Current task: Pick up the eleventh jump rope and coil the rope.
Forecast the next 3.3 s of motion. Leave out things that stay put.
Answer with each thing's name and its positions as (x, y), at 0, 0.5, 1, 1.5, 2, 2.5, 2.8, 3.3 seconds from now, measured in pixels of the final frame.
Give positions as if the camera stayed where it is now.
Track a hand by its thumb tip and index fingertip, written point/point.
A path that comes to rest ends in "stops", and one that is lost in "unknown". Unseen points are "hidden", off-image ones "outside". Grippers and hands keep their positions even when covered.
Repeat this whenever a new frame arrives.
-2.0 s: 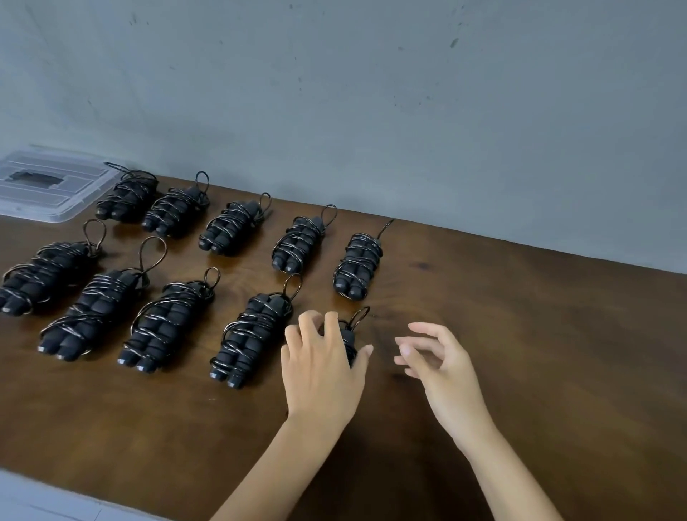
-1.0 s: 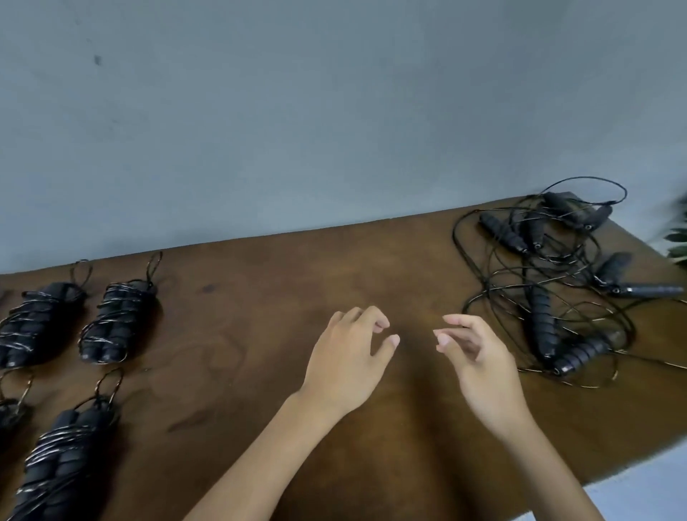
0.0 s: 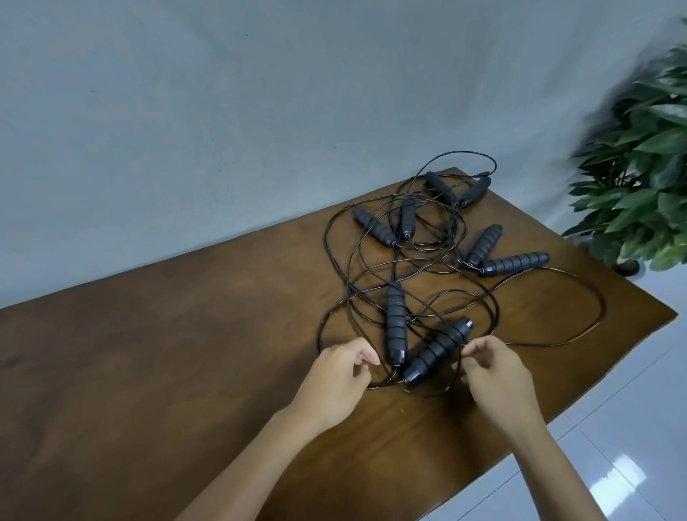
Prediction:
black jump rope with foam handles: (414, 339) (419, 335) (423, 326) (399, 324) (326, 238) (318, 210) (318, 206) (289, 219)
left hand: (363, 363)/(379, 361) (407, 341)/(396, 313) (432, 356)/(410, 336) (405, 331)/(405, 335) (318, 222)/(340, 224) (310, 199)/(338, 191) (318, 204)/(343, 197) (316, 227)/(325, 229)
right hand: (469, 360)/(461, 356) (459, 253)/(443, 252) (455, 227)/(444, 228) (484, 209)/(479, 210) (474, 202)/(484, 208) (311, 162)/(316, 127) (301, 156)/(307, 127) (259, 176)/(268, 151)

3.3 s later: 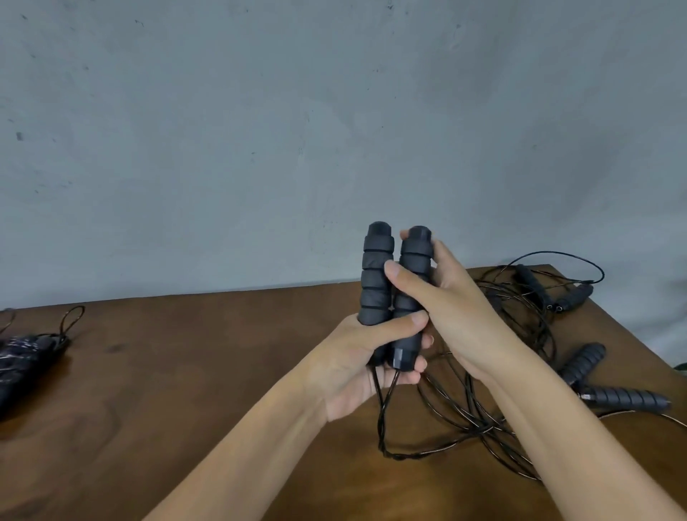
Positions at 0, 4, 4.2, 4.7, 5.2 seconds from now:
black jump rope with foam handles: (394, 298) (374, 329) (357, 321) (322, 308) (358, 342)
left hand: (430, 321)/(435, 322) (369, 392)/(382, 377) (359, 375)/(365, 345) (341, 337)/(336, 326) (378, 385)/(345, 364)
right hand: (387, 261)/(395, 237) (382, 351)/(391, 380) (370, 350)/(382, 385) (397, 363)/(381, 361) (406, 351)/(414, 356)

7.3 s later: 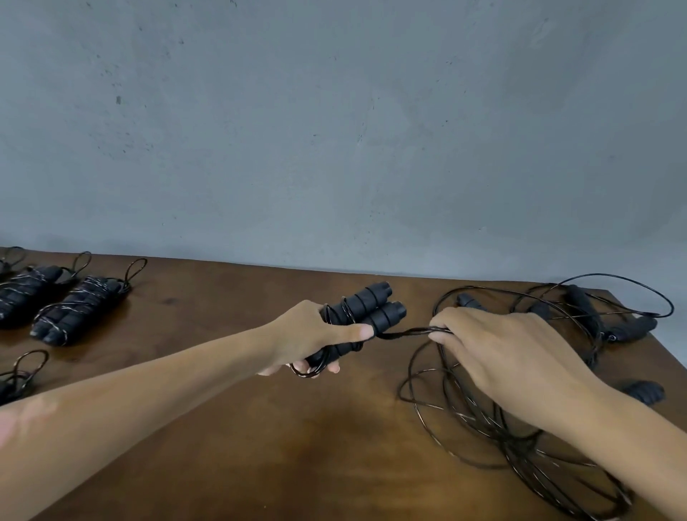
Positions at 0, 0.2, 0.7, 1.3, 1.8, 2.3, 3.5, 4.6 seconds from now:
black jump rope with foam handles: (349, 324) (367, 345) (395, 379) (397, 343) (339, 301) (343, 322) (405, 397) (360, 308)
left hand: (373, 327)/(356, 338) (387, 361)/(367, 364) (390, 413)/(375, 388) (401, 361)/(388, 367) (349, 298)/(345, 320) (361, 321)/(349, 337) (392, 429)/(385, 376) (373, 331)/(365, 316)
right hand: (440, 328)/(449, 338) (440, 329)/(457, 333) (424, 320)/(449, 328) (435, 332)/(441, 353) (456, 347)/(462, 361) (482, 313)/(491, 312) (422, 343)/(419, 340) (425, 358)/(422, 381)

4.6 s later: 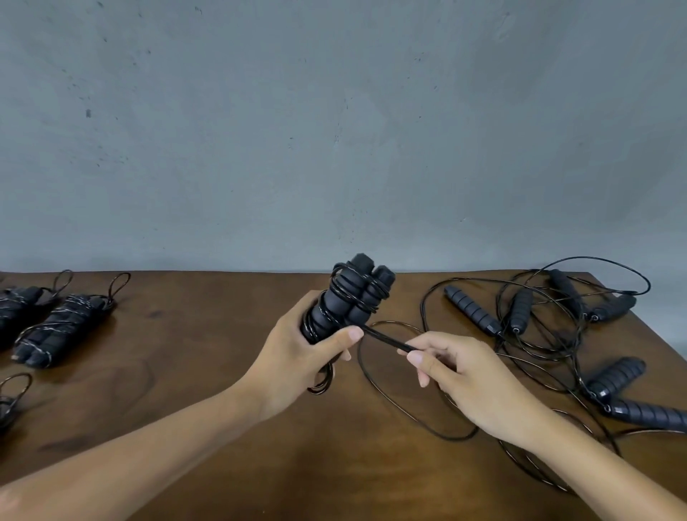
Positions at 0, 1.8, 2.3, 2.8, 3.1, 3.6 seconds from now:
black jump rope with foam handles: (343, 306) (416, 405) (408, 378) (378, 325) (358, 315) (366, 340)
left hand: (358, 328)/(349, 314) (391, 449)/(383, 322) (398, 440)/(387, 270) (382, 378)/(381, 344) (375, 348)/(368, 335) (383, 350)/(395, 362)
right hand: (411, 351)/(408, 373) (368, 340)/(388, 328) (356, 336)/(355, 329) (378, 355)/(377, 381) (372, 350)/(359, 379) (370, 381)/(378, 395)

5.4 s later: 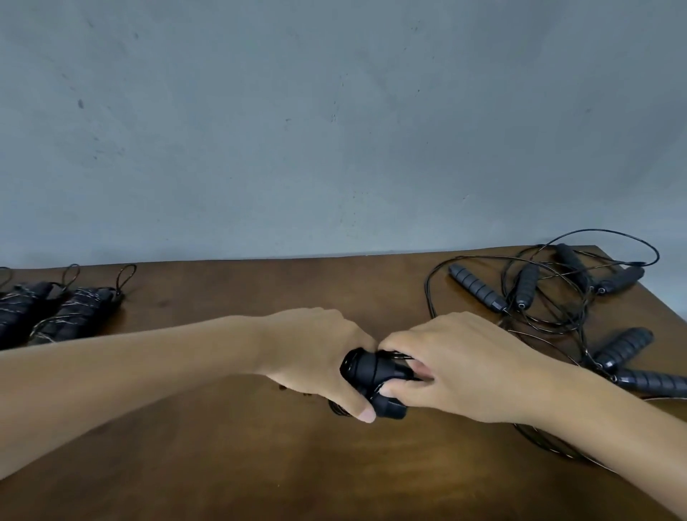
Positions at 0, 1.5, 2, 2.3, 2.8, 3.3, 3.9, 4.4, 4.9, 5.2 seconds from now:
black jump rope with foam handles: (370, 378) (90, 387) outside outside outside (14, 392) (17, 395) (2, 392) (10, 406) (27, 394)
left hand: (370, 412)/(361, 378) (117, 349)/(150, 347) (25, 422)/(42, 427) (30, 419)/(34, 425) (38, 348)/(53, 349) (14, 332)/(76, 333) (9, 318)/(61, 334) (13, 319)/(39, 338) (32, 335)/(52, 354) (34, 340)/(55, 330)

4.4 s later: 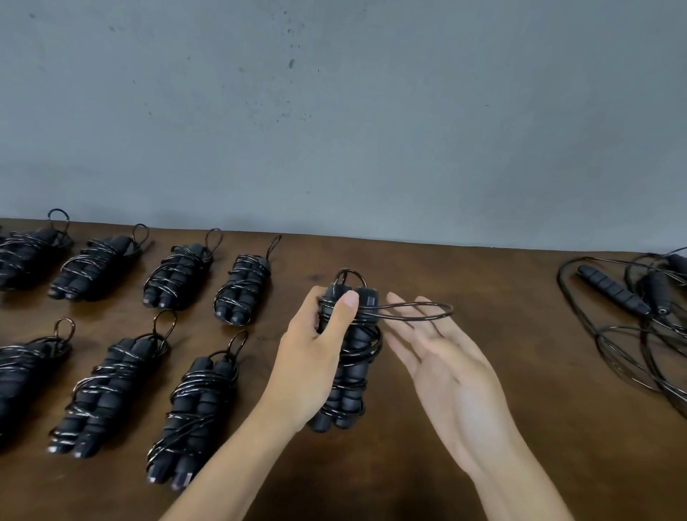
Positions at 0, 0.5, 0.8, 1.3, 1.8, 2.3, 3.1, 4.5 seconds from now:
black jump rope with foam handles: (348, 360) (354, 374) (361, 363) (368, 366) (364, 373) (342, 381) (340, 390) (323, 359)
left hand: (354, 290)/(358, 309) (364, 307)/(367, 326) (380, 312)/(374, 303) (384, 323)/(389, 285) (383, 327)/(393, 286) (359, 321)/(361, 328) (361, 325)/(360, 349) (337, 306)/(348, 317)
right hand: (416, 327)/(403, 300) (407, 308)/(403, 284) (407, 312)/(396, 323) (417, 358)/(417, 349) (402, 309)/(413, 341) (378, 321)/(359, 290) (386, 319)/(365, 297) (375, 283)/(372, 252)

